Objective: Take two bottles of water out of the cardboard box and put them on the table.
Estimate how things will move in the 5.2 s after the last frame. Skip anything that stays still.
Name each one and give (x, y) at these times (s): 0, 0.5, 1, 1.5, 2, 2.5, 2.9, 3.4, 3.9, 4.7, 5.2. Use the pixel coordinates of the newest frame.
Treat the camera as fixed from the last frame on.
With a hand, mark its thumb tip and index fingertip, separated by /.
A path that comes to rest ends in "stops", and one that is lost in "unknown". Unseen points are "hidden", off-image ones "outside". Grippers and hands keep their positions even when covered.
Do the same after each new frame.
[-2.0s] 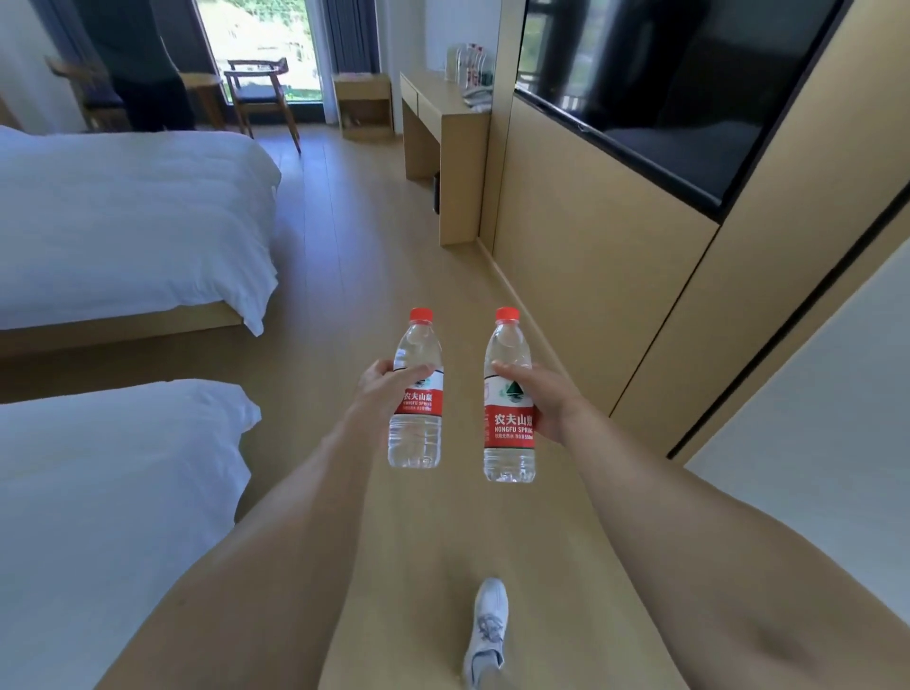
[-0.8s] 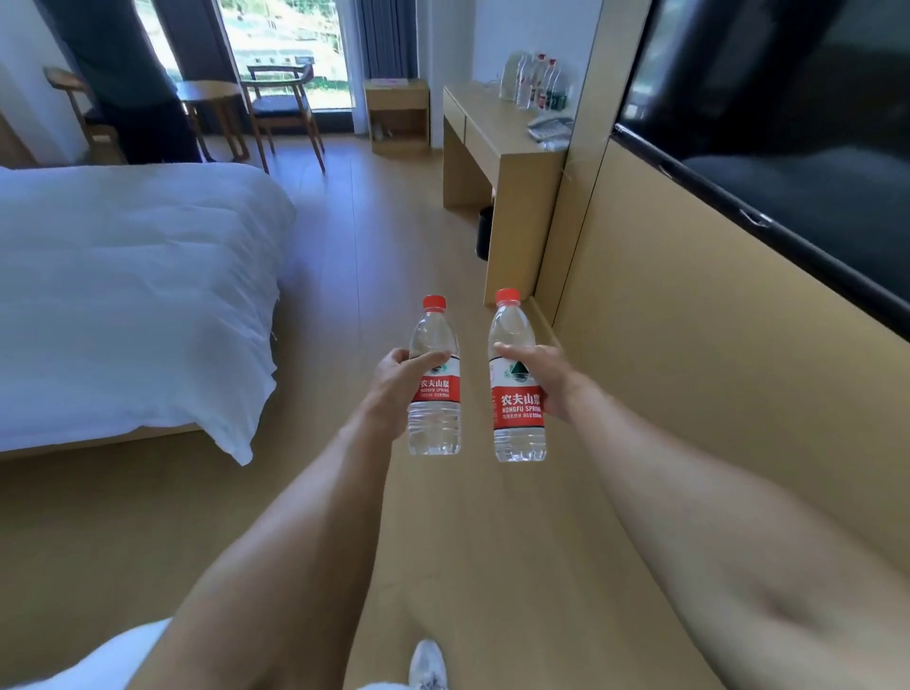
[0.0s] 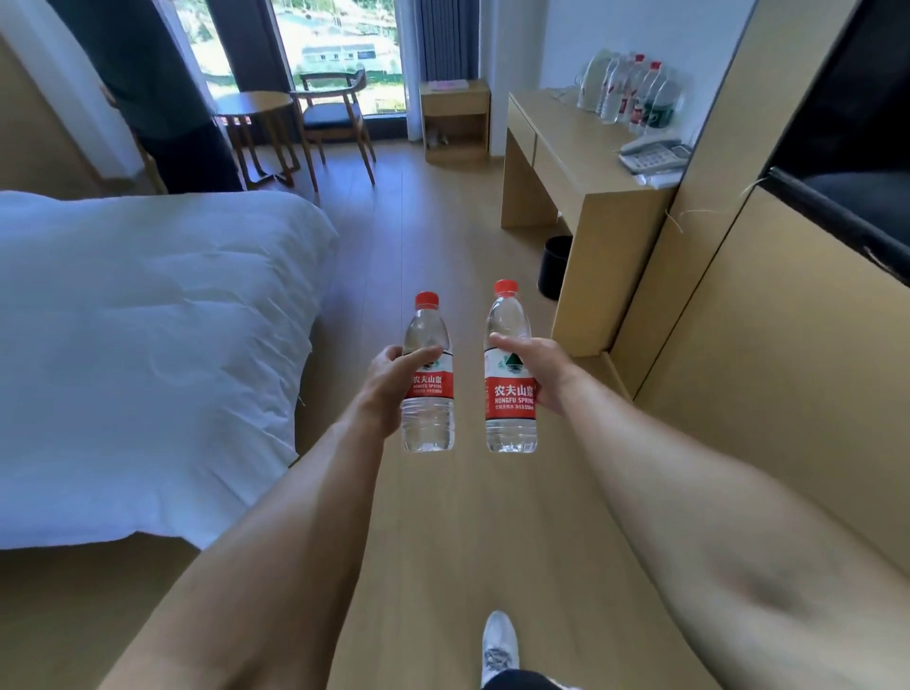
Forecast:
red-capped Nongfu Spring water bottle: (428, 377) (418, 274) (423, 210) (429, 174) (432, 135) (465, 109) (488, 86) (533, 80) (588, 81) (610, 95) (609, 96)
red-capped Nongfu Spring water bottle: (509, 373) (484, 271) (478, 206) (473, 171) (467, 131) (493, 114) (512, 92) (554, 92) (601, 91) (621, 101) (617, 98)
left hand: (441, 355)/(424, 355) (429, 249)/(417, 255) (430, 191)/(424, 198) (436, 157)/(431, 165) (438, 117)/(433, 124) (470, 98)/(465, 102) (493, 77)/(492, 82) (538, 74)/(539, 78) (590, 80)/(596, 79) (603, 100)/(618, 92) (604, 99)/(619, 94)
right hand: (487, 342)/(495, 349) (464, 243)/(470, 256) (463, 182)/(470, 195) (462, 150)/(468, 163) (459, 111)/(462, 122) (488, 98)/(490, 107) (509, 77)/(514, 88) (554, 79)/(558, 89) (600, 81)/(612, 89) (612, 100)/(632, 99) (609, 100)/(628, 92)

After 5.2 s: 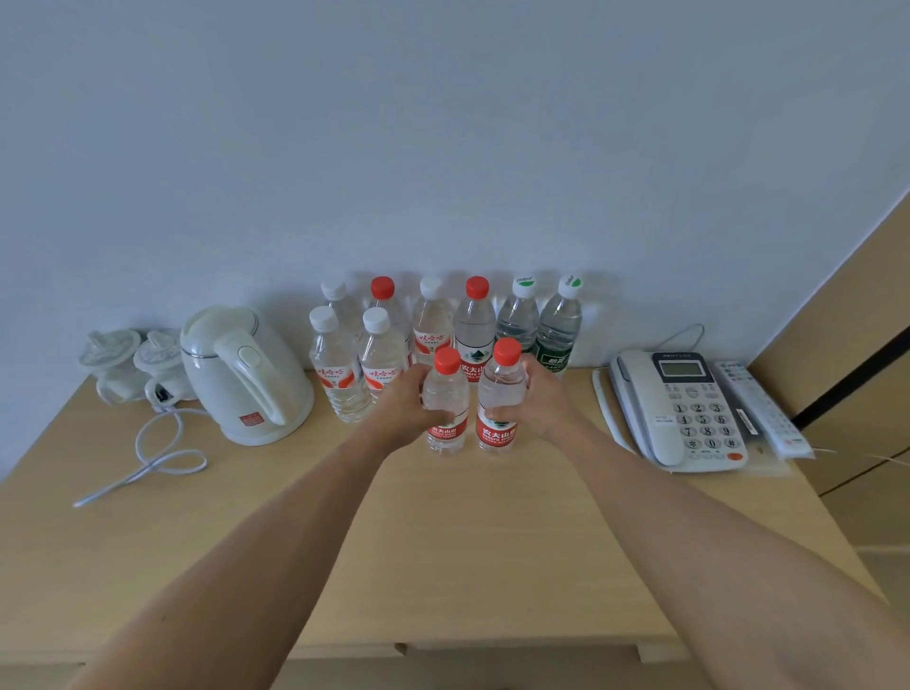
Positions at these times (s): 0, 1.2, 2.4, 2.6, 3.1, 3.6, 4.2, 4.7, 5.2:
red-capped Nongfu Spring water bottle: (445, 403) (436, 375) (432, 370) (430, 370) (428, 374) (432, 383) (432, 383) (432, 383) hidden
red-capped Nongfu Spring water bottle: (500, 398) (506, 400) (476, 366) (475, 366) (473, 368) (477, 372) (477, 372) (477, 372) hidden
left hand: (454, 420)/(438, 378) (438, 337)/(427, 316) (436, 333)/(428, 316) (437, 333)/(426, 317) (435, 333)/(425, 304) (435, 312)/(423, 262) (510, 308)/(514, 264) (681, 382)/(693, 342) outside
right hand: (483, 415)/(499, 370) (492, 383)/(501, 353) (473, 350)/(480, 323) (472, 350)/(481, 320) (474, 348)/(482, 312) (494, 329)/(504, 295) (548, 335)/(560, 306) (733, 427)/(757, 396) outside

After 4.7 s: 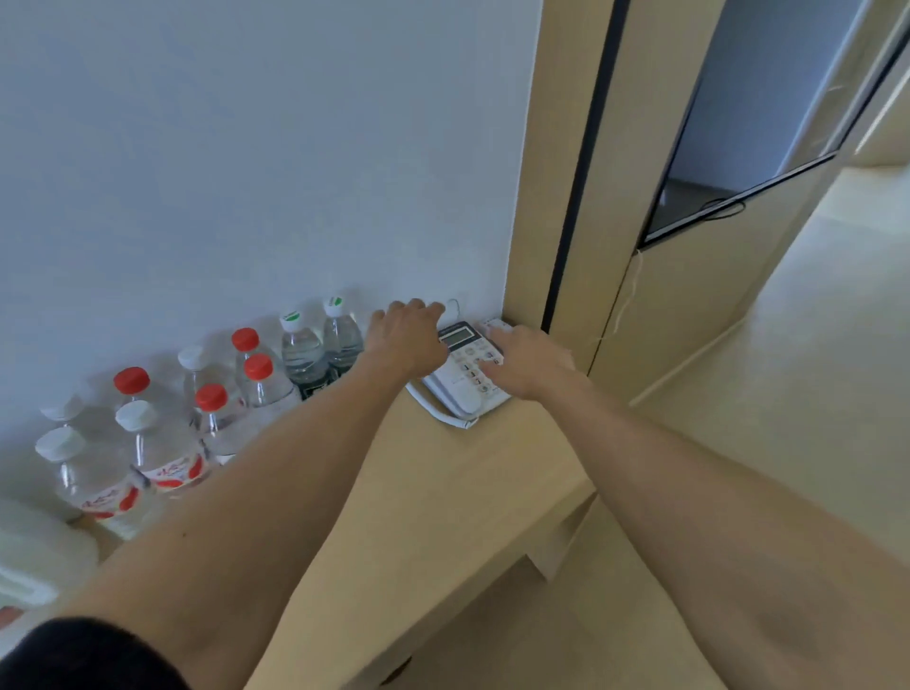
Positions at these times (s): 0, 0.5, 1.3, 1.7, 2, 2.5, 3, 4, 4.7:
left hand: (438, 343)/(436, 311) (727, 421)/(718, 381) outside outside outside outside outside outside outside
right hand: (482, 358)/(489, 331) (764, 446)/(767, 413) outside outside outside outside outside outside outside

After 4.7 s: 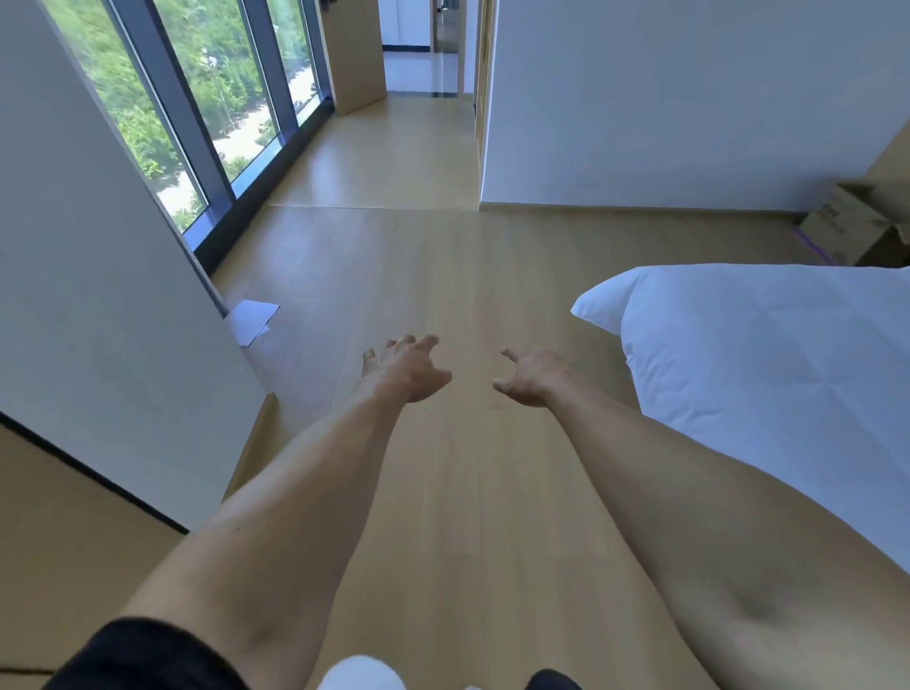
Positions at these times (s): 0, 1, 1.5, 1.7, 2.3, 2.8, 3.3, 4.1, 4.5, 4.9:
left hand: (447, 370)/(434, 337) (468, 195)/(469, 179) (503, 148)/(501, 136) (520, 138)/(517, 127) (565, 114)/(567, 107) (600, 107)/(605, 101) (661, 94)/(664, 90) (743, 91)/(752, 88) (772, 93)/(780, 91) (805, 94)/(813, 92)
right hand: (494, 379)/(504, 348) (500, 207)/(513, 200) (532, 160)/(538, 150) (547, 147)/(554, 138) (585, 125)/(596, 119) (614, 117)/(626, 113) (676, 103)/(688, 100) (757, 97)/(773, 94) (785, 97)/(801, 95) (816, 101)/(831, 100)

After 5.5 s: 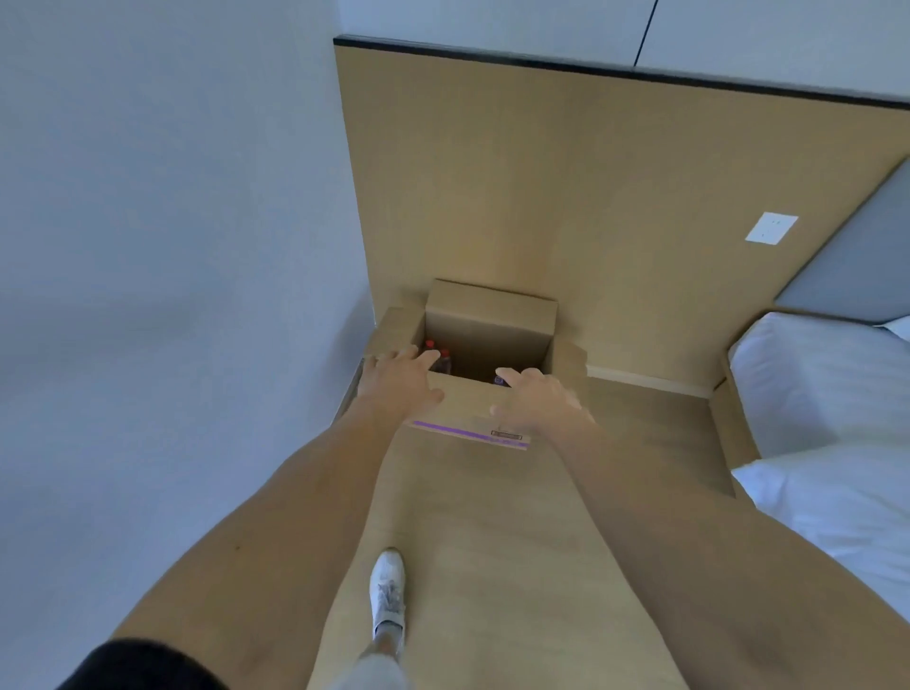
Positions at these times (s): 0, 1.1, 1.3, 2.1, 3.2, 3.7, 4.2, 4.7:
blue-capped Ganten water bottle: hidden (498, 382) (498, 382) (498, 382) (500, 387) (499, 392) (489, 379) (478, 337)
blue-capped Ganten water bottle: hidden hidden hidden (521, 358) (518, 388) (518, 385) (512, 383) (505, 347)
left hand: (437, 391)/(435, 352) (492, 278)/(492, 266) (500, 292)/(500, 280) (495, 354)/(497, 342) (498, 394)/(501, 382) (494, 400)/(500, 385) (487, 388)/(488, 377) (482, 339)/(482, 338)
right hand: (493, 407)/(499, 371) (513, 285)/(521, 277) (520, 296)/(526, 290) (517, 359)/(520, 352) (521, 388)/(522, 382) (515, 391)/(519, 380) (508, 391)/(516, 379) (502, 351)/(504, 343)

